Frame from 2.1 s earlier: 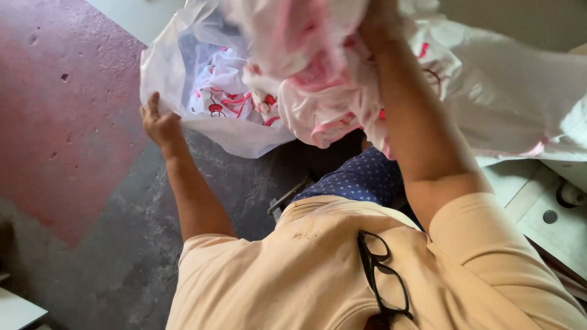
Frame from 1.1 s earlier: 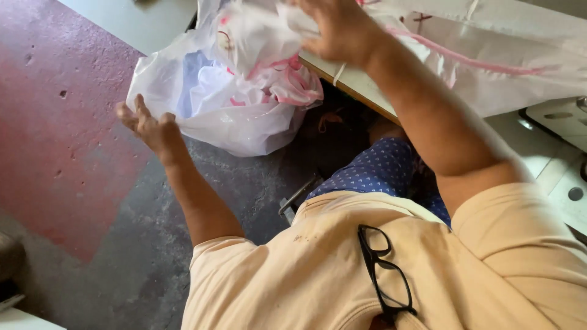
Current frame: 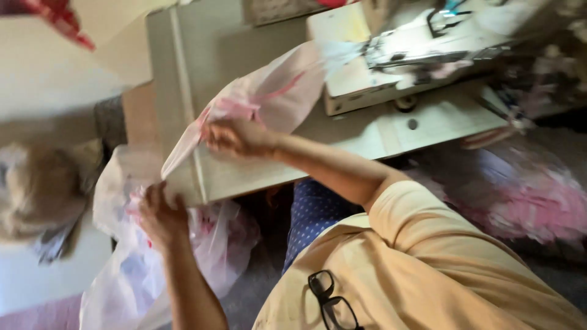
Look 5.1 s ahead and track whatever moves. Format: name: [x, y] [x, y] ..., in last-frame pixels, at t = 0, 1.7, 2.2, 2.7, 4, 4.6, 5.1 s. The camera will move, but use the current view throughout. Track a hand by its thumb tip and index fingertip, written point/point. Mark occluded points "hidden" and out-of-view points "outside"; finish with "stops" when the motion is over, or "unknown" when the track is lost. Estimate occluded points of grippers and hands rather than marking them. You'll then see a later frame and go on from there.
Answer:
pink-trimmed Hello Kitty top: [252, 103] hidden [275, 106] [299, 96] stops
stack of pink and white garment pieces: hidden [545, 198] [575, 199] outside [336, 189] [316, 201] [324, 206]
right hand: [209, 144]/[216, 140] outside outside outside [300, 196]/[292, 190] [340, 210]/[327, 203] [354, 183]/[350, 186]

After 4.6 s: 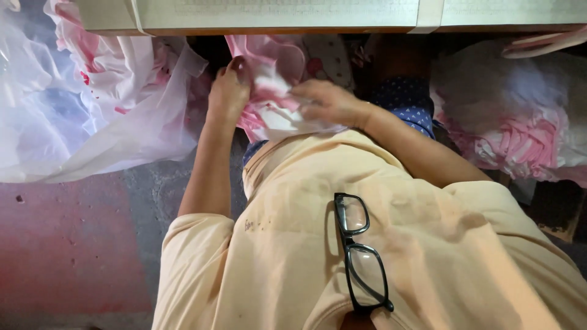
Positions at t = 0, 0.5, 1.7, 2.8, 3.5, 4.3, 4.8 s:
stack of pink and white garment pieces: [280, 92] [287, 101] [312, 106] stops
pink-trimmed Hello Kitty top: hidden [292, 88] [338, 28] outside outside outside outside
left hand: [243, 88]/[240, 58] [258, 83]/[271, 68] outside outside outside outside outside
right hand: [304, 110]/[291, 98] [332, 79]/[327, 82] [373, 51]/[376, 53] outside outside outside outside

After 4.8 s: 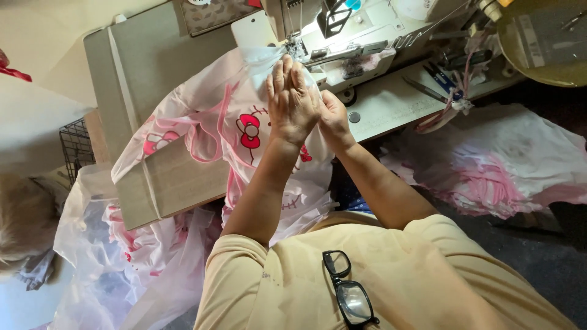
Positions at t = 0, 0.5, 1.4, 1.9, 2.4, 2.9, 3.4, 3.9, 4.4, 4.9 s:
pink-trimmed Hello Kitty top: [275, 133] [279, 125] [289, 116] [292, 107] [295, 117] [299, 122] [294, 115] [287, 133] [273, 150] [243, 195]
blue thread snips: [442, 81] [442, 81] [442, 81] [442, 81] [442, 81] [439, 77] [443, 84] [347, 98] [292, 97] [271, 155]
left hand: [313, 88]/[296, 63] [250, 146]/[253, 146] [296, 76]/[278, 50] [295, 75]/[277, 47] [291, 75]/[276, 50] [273, 60]/[270, 47] [249, 49]/[246, 27] [251, 104]/[254, 98] [259, 147]/[262, 150] [265, 210]/[265, 210]

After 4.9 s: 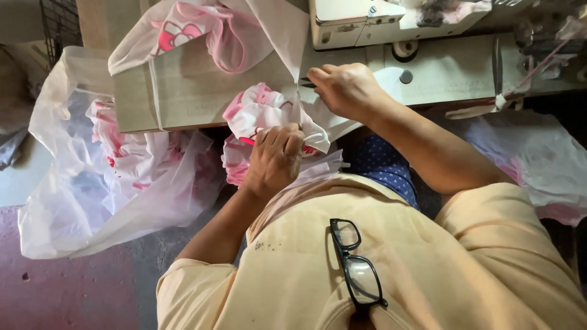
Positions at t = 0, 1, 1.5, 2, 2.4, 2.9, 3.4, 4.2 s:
pink-trimmed Hello Kitty top: [275, 119] [376, 153] [469, 210] [523, 174] stops
pink-trimmed Hello Kitty top: hidden hidden hidden [304, 137] [291, 148] [315, 111] [327, 82] [336, 80]
blue thread snips: [314, 83] [369, 68] [369, 68] [369, 68] [369, 68] [369, 68] [369, 68] hidden
left hand: [296, 143]/[297, 143] [407, 143]/[401, 146] [379, 166]/[396, 156] [260, 146]/[274, 142] [266, 147]/[273, 148] [266, 99]/[245, 111] [319, 21]/outside [359, 4]/outside
right hand: [315, 88]/[313, 78] [455, 174]/[456, 162] [575, 220]/[586, 227] [480, 149]/[475, 151] [297, 157]/[296, 144] [352, 120]/[345, 118] [366, 26]/[372, 41] [377, 31]/[389, 14]

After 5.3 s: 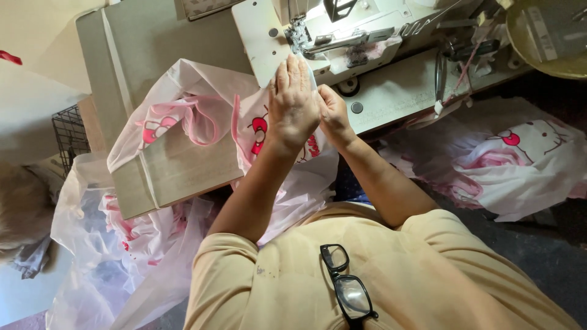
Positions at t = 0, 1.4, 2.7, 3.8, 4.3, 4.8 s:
pink-trimmed Hello Kitty top: [289, 138] [285, 113] [280, 86] [284, 91] [283, 95] [280, 85]
left hand: [311, 87]/[300, 58] [257, 144]/[262, 128] [273, 151]/[280, 144] [265, 174]/[275, 171] [277, 146]/[282, 136] [262, 122]/[271, 108]
right hand: [312, 91]/[312, 104] [320, 98]/[317, 106] [314, 83]/[312, 91] [333, 97]/[329, 91] [322, 98]/[318, 104] [318, 78]/[321, 90]

